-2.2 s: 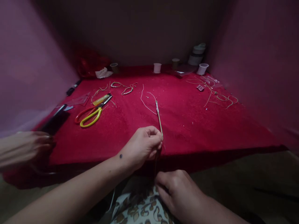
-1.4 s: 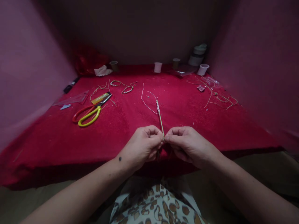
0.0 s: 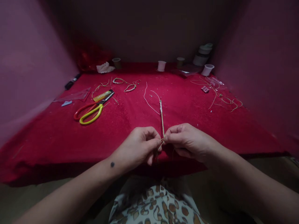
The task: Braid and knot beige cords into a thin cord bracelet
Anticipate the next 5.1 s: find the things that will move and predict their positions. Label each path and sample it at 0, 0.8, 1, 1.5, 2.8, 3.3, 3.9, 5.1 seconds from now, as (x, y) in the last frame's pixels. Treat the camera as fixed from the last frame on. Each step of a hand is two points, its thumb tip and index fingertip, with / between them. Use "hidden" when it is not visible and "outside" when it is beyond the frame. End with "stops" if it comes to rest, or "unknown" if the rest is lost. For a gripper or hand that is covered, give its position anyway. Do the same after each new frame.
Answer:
left hand: (162, 140)/(160, 144) (185, 200)/(178, 203) (160, 134)/(161, 135) (167, 138)/(164, 143) (165, 140)/(163, 143) (168, 139)/(165, 144) (169, 138)/(164, 143) (167, 138)/(163, 142)
right hand: (162, 141)/(169, 142) (163, 140)/(167, 144) (164, 139)/(169, 145) (164, 138)/(171, 147) (168, 143)/(172, 146) (174, 144)/(176, 153) (178, 182)/(171, 187) (229, 120)/(224, 119)

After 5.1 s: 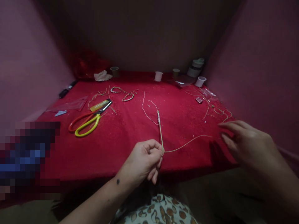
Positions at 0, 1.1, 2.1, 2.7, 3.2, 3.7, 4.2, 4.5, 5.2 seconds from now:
left hand: (167, 151)/(163, 156) (163, 153)/(162, 153) (165, 153)/(162, 154) (163, 149)/(160, 158) (162, 162)/(161, 170) (142, 169)/(142, 178) (112, 133)/(108, 124) (159, 152)/(163, 142) (160, 152)/(162, 158)
right hand: (223, 134)/(218, 131) (162, 153)/(170, 156) (159, 150)/(168, 157) (163, 148)/(169, 155) (163, 149)/(170, 155) (163, 148)/(171, 155) (164, 149)/(171, 155) (164, 148)/(171, 156) (160, 148)/(167, 157)

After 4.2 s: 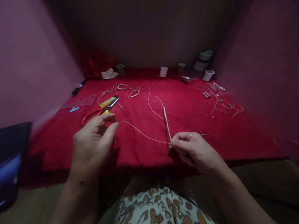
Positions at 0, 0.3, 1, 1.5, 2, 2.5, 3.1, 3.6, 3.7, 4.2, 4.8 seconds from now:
left hand: (120, 126)/(116, 118) (165, 144)/(168, 135) (166, 144)/(168, 150) (159, 135)/(162, 134) (167, 114)/(167, 117) (166, 112)/(167, 118) (167, 113)/(167, 117) (165, 111)/(167, 118) (167, 112)/(168, 119) (169, 121)/(168, 126) (169, 120)/(168, 126)
right hand: (170, 141)/(177, 148) (170, 141)/(177, 148) (166, 141)/(173, 150) (166, 141)/(172, 149) (169, 143)/(174, 151) (171, 148)/(175, 156) stops

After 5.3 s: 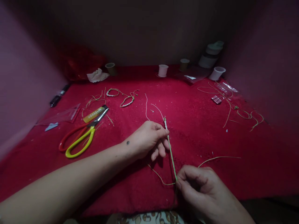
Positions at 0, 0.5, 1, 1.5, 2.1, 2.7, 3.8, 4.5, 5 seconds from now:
left hand: (172, 132)/(171, 145) (172, 136)/(170, 144) (171, 136)/(169, 144) (168, 131)/(170, 143) (169, 131)/(171, 144) (173, 140)/(170, 145) (170, 139)/(170, 132) (169, 140)/(171, 131) (170, 141)/(170, 134)
right hand: (179, 184)/(185, 197) (178, 184)/(187, 197) (177, 182)/(184, 195) (177, 183)/(183, 196) (177, 184)/(186, 197) (177, 183)/(185, 196) (176, 184)/(185, 197) (177, 181)/(183, 193) (173, 181)/(182, 193)

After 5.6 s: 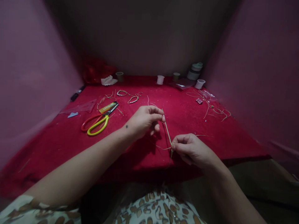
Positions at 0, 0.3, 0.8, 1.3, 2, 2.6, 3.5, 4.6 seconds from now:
beige braided cord bracelet with loose strands: (167, 131) (167, 131) (169, 132) (168, 132) (172, 133) (170, 130) (170, 131) (165, 117)
left hand: (165, 120)/(165, 116) (174, 141)/(170, 137) (174, 151)/(172, 157) (176, 154)/(173, 162) (130, 199)/(130, 203) (176, 149)/(177, 150) (166, 116)/(166, 119) (163, 117)/(164, 117)
right hand: (170, 145)/(177, 151) (172, 145)/(179, 151) (172, 148)/(178, 151) (173, 147)/(178, 151) (176, 146)/(182, 149) (174, 145)/(178, 151) (178, 146)/(184, 147) (165, 113)/(168, 116)

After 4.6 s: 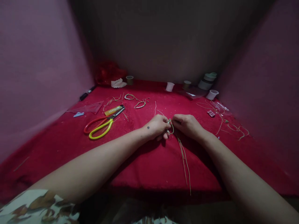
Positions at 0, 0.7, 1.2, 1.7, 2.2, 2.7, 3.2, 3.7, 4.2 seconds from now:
beige braided cord bracelet with loose strands: (172, 128) (177, 141) (175, 145) stops
left hand: (170, 127)/(171, 129) (170, 122)/(168, 128) (179, 162)/(177, 167) (179, 172)/(176, 173) (181, 169)/(175, 174) (181, 170)/(175, 174) (180, 169)/(175, 174) (182, 169)/(176, 173) (180, 165)/(176, 169)
right hand: (173, 123)/(176, 127) (184, 156)/(191, 159) (177, 162)/(182, 169) (177, 163)/(181, 171) (177, 165)/(181, 170) stops

